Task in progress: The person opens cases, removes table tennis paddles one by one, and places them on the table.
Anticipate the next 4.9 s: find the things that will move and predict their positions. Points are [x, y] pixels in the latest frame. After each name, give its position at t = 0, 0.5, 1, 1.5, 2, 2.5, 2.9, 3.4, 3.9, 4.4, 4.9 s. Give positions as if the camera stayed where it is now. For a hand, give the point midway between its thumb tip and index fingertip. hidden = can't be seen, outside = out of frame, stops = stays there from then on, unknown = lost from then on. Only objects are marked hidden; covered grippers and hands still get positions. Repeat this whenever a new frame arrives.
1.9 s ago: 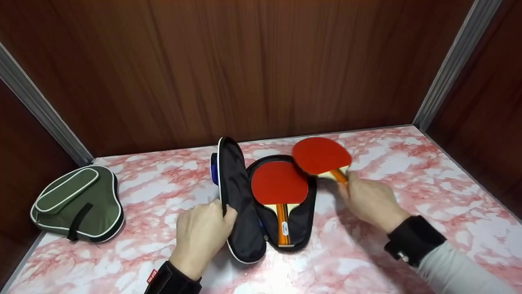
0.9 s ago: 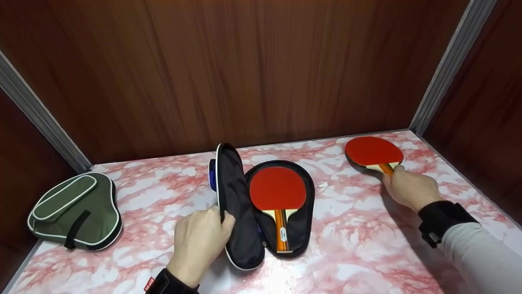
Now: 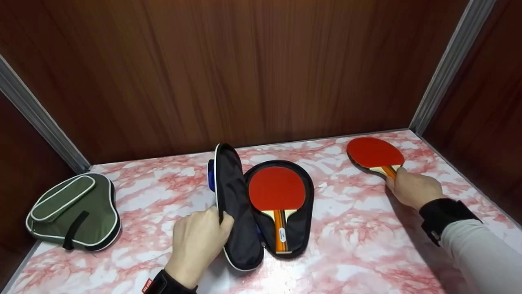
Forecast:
right hand: [400, 181] [401, 182] [402, 180] [402, 183] [393, 180] [330, 181] [293, 208] [281, 227] [287, 231] stops

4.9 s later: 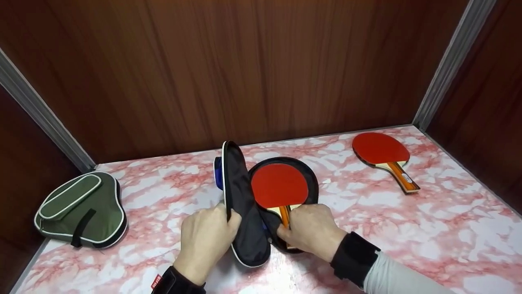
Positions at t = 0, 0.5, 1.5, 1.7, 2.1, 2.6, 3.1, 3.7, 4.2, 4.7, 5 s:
red table tennis paddle: [281, 193] [282, 193] [285, 190] [287, 189] [293, 186] [296, 186] [320, 171] [362, 154] [380, 150] [384, 148] [386, 148]
right hand: [295, 227] [296, 226] [308, 218] [313, 214] [324, 208] [330, 206] [352, 194] [390, 179] [404, 176] [407, 173] [409, 171]

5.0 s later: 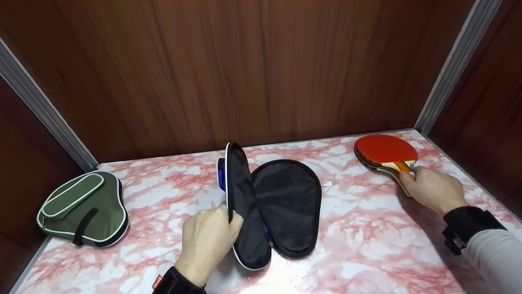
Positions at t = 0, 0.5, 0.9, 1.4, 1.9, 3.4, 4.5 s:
blue paddle case: [265, 207] [266, 207] [266, 207] [266, 206] [265, 206] [285, 203] [281, 203]
left hand: [234, 217] [233, 217] [234, 216] [234, 217] [236, 211] [306, 211] [300, 232]
right hand: [411, 175] [411, 176] [410, 180] [409, 180] [409, 176] [334, 182] [331, 186]

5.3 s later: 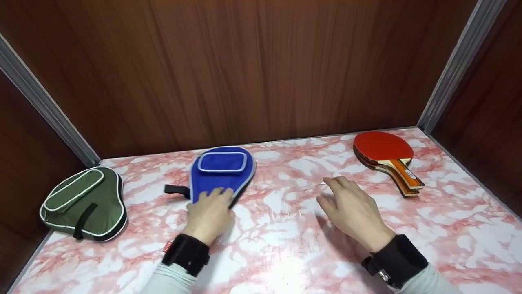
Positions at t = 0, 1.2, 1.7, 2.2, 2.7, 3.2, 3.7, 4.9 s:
blue paddle case: [220, 177] [190, 176] [190, 181] stops
green paddle case: [86, 204] [86, 204] [86, 204] [85, 203] [84, 204] [81, 217] [86, 226] [89, 222]
left hand: [236, 197] [205, 183] [149, 180] [122, 197] [121, 203] [110, 215] [105, 236] [106, 225]
right hand: [326, 185] [323, 186] [322, 187] [322, 187] [321, 188] [321, 190] [320, 191] [311, 196]

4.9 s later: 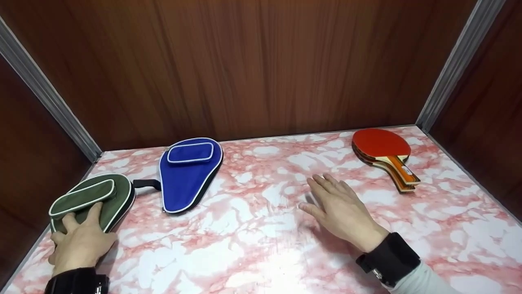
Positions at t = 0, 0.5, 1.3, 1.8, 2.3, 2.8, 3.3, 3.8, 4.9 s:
green paddle case: [91, 210] [98, 204] [151, 177] [219, 187] [255, 201] [275, 205] [278, 218] [274, 220] [278, 227]
left hand: [108, 214] [109, 207] [163, 190] [223, 203] [257, 214] [279, 224] [274, 232] [281, 210] unknown

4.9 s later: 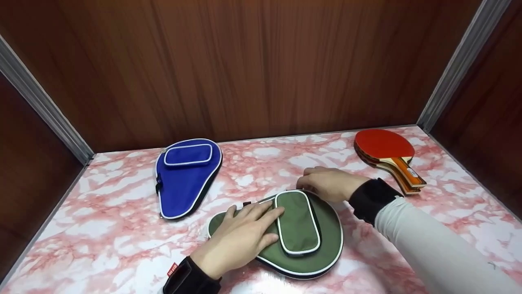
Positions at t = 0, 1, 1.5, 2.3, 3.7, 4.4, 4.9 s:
green paddle case: [283, 234] [283, 235] [283, 235] [283, 235] [284, 235] [284, 233] [284, 217]
right hand: [306, 191] [322, 193] [326, 196] [339, 207] [352, 223] [350, 220] [339, 197]

